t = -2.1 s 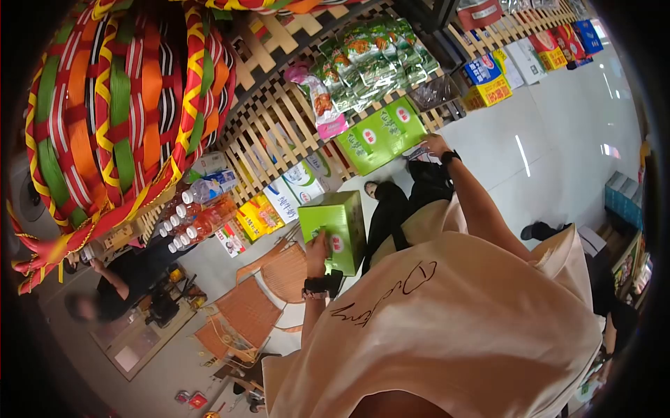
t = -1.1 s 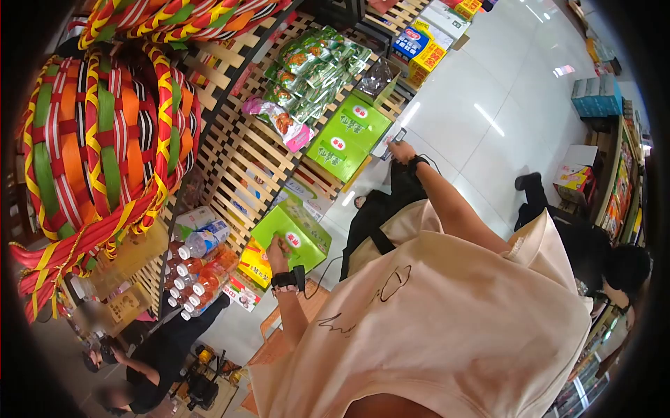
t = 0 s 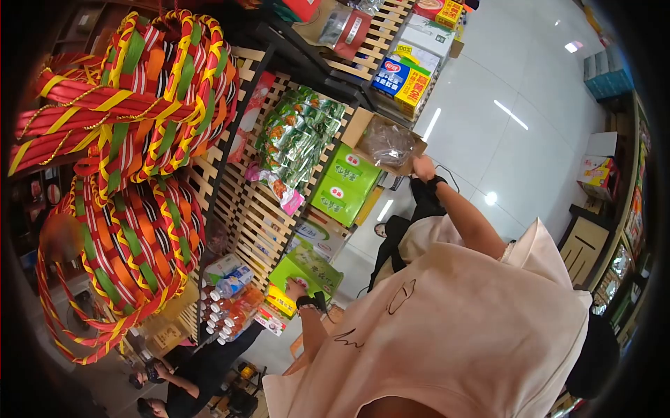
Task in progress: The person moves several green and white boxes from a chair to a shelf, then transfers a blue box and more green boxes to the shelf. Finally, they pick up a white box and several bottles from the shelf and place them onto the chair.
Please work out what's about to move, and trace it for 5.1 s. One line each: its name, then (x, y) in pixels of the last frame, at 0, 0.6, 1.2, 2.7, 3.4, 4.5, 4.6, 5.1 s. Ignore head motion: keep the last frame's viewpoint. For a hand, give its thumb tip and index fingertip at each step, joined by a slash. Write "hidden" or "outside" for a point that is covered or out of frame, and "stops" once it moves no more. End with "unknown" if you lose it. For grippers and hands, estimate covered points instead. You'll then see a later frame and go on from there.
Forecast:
green drink carton: (306, 275) (305, 275) (303, 275) (298, 282) (299, 279) (315, 248) (314, 243) (323, 233)
open green box of plastic packets: (385, 144) (442, 92) (413, 62) (408, 69) stops
left hand: (287, 277)/(297, 281) (288, 278)/(297, 281) (286, 278)/(297, 281) (284, 283)/(288, 285) (290, 281)/(294, 280) (301, 249)/(305, 255) (300, 245)/(304, 250) (303, 230)/(303, 228)
right hand: (413, 159)/(413, 163) (484, 108)/(475, 108) (449, 86)/(441, 87) (321, 198)/(330, 192) (322, 189)/(329, 195) (326, 186)/(337, 194) (326, 186)/(336, 194) (329, 199)/(332, 197)

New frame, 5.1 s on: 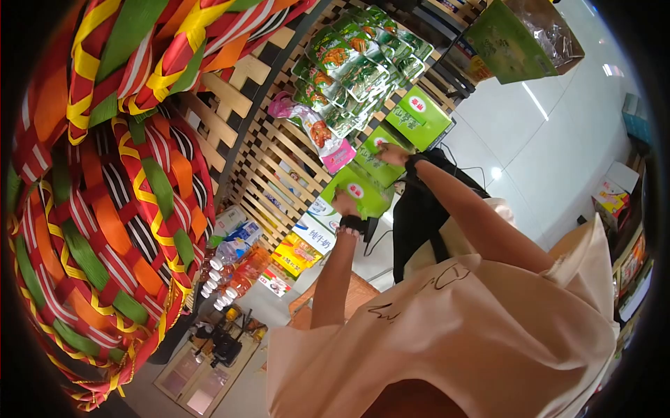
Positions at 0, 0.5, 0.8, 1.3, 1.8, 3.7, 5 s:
green drink carton: (420, 116) (420, 116) (420, 116) (415, 115) (413, 116) (406, 117) (406, 117)
left hand: (334, 187)/(333, 184) (339, 172)/(345, 174) (342, 174)/(346, 180) (409, 118)/(407, 118) (399, 108)/(410, 114) unknown
right hand: (375, 155)/(377, 151) (480, 152)/(478, 154) (470, 152)/(469, 151) (435, 119)/(439, 102) (434, 128)/(435, 102) unknown

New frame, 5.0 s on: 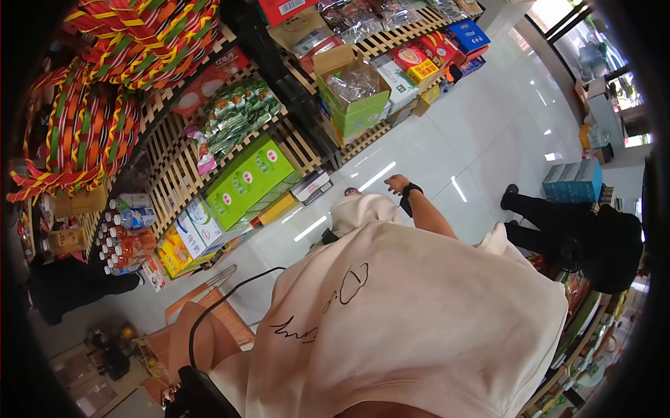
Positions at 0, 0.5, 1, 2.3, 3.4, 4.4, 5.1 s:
open green box of plastic packets: (353, 93) (353, 93) (353, 93) (315, 204) (303, 166) (290, 137) (290, 137)

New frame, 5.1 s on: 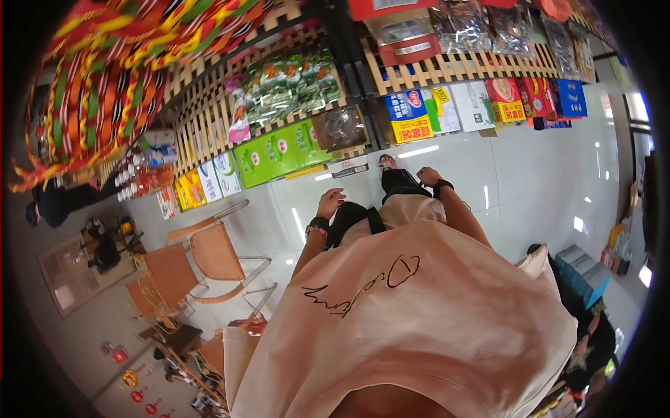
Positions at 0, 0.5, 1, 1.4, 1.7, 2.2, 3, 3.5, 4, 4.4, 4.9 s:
left hand: (338, 193)/(343, 190) (293, 267)/(296, 263) (334, 306)/(333, 304) (284, 286)/(287, 282) (245, 269)/(248, 265) (239, 275)/(242, 272) (195, 259)/(199, 256) (211, 264)/(212, 266) (196, 267)/(197, 268) (200, 266)/(201, 266) (203, 263)/(205, 263)
right hand: (418, 175)/(419, 177) (359, 202)/(363, 201) (310, 224)/(316, 220) (298, 204)/(305, 204) (262, 193)/(269, 191) (250, 194)/(256, 192) (210, 207)/(216, 205) (207, 210)/(214, 208) stops

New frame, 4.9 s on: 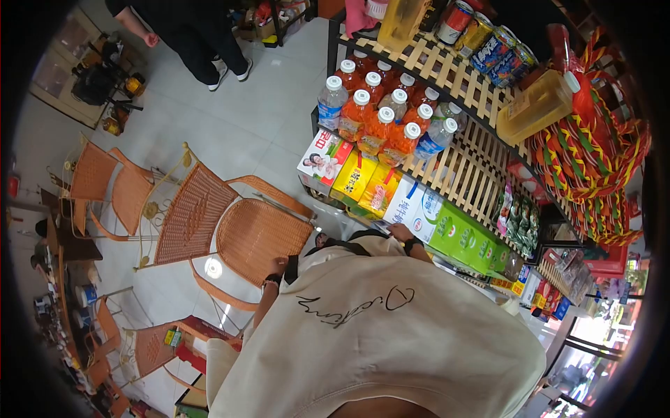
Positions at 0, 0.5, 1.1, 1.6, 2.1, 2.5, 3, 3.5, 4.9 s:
orange drink bottle: (401, 144) (401, 144) (406, 148) (376, 195) (281, 234) (239, 220) stops
orange drink bottle: (376, 131) (376, 131) (376, 131) (376, 131) (376, 131) (376, 131) (376, 131) (376, 131) (354, 178)
left hand: (287, 261)/(287, 263) (295, 236)/(296, 235) (406, 134)/(405, 132) (372, 176)/(375, 182) (268, 233)/(274, 232) (223, 222)/(231, 218) (228, 217)/(226, 216) (230, 229)/(234, 230) (354, 171)/(359, 170)
right hand: (388, 228)/(388, 230) (426, 155)/(425, 149) (413, 129)/(410, 127) (380, 171)/(375, 176) (260, 215)/(267, 228) (219, 209)/(229, 218) (223, 200)/(227, 212) (282, 212)/(286, 212) (368, 177)/(363, 174)

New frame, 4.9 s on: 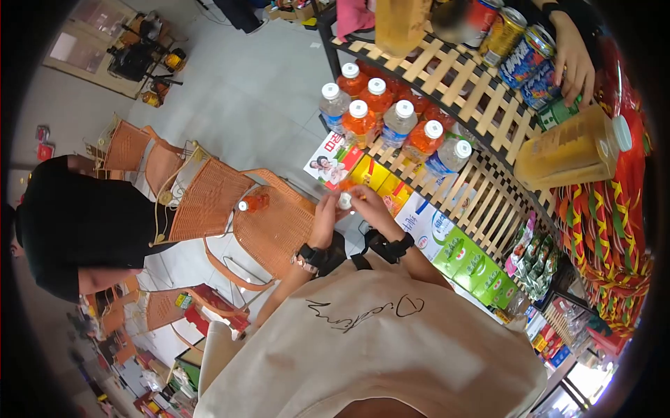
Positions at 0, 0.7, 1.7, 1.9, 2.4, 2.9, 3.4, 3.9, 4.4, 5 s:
orange drink bottle: (342, 195) (265, 252) (247, 219) stops
orange drink bottle: (358, 123) (358, 123) (358, 123) (358, 123) (358, 123) (358, 123) (361, 121) (335, 186) (276, 242) (246, 248)
left hand: (333, 193)/(344, 190) (252, 248)/(259, 250) (249, 221)/(246, 220) (249, 220)/(245, 220) (242, 227)/(244, 228) (276, 230)/(279, 231) (347, 106)/(353, 105) (313, 174)/(322, 175) (263, 240)/(266, 244) (237, 247)/(233, 246)
right hand: (352, 199)/(350, 194) (261, 254)/(266, 257) (240, 208)/(238, 200) (239, 208)/(239, 202) (206, 230)/(211, 228) (297, 194)/(302, 192) (368, 113)/(370, 100) (333, 174)/(330, 169) (272, 240)/(271, 239) (237, 227)/(246, 223)

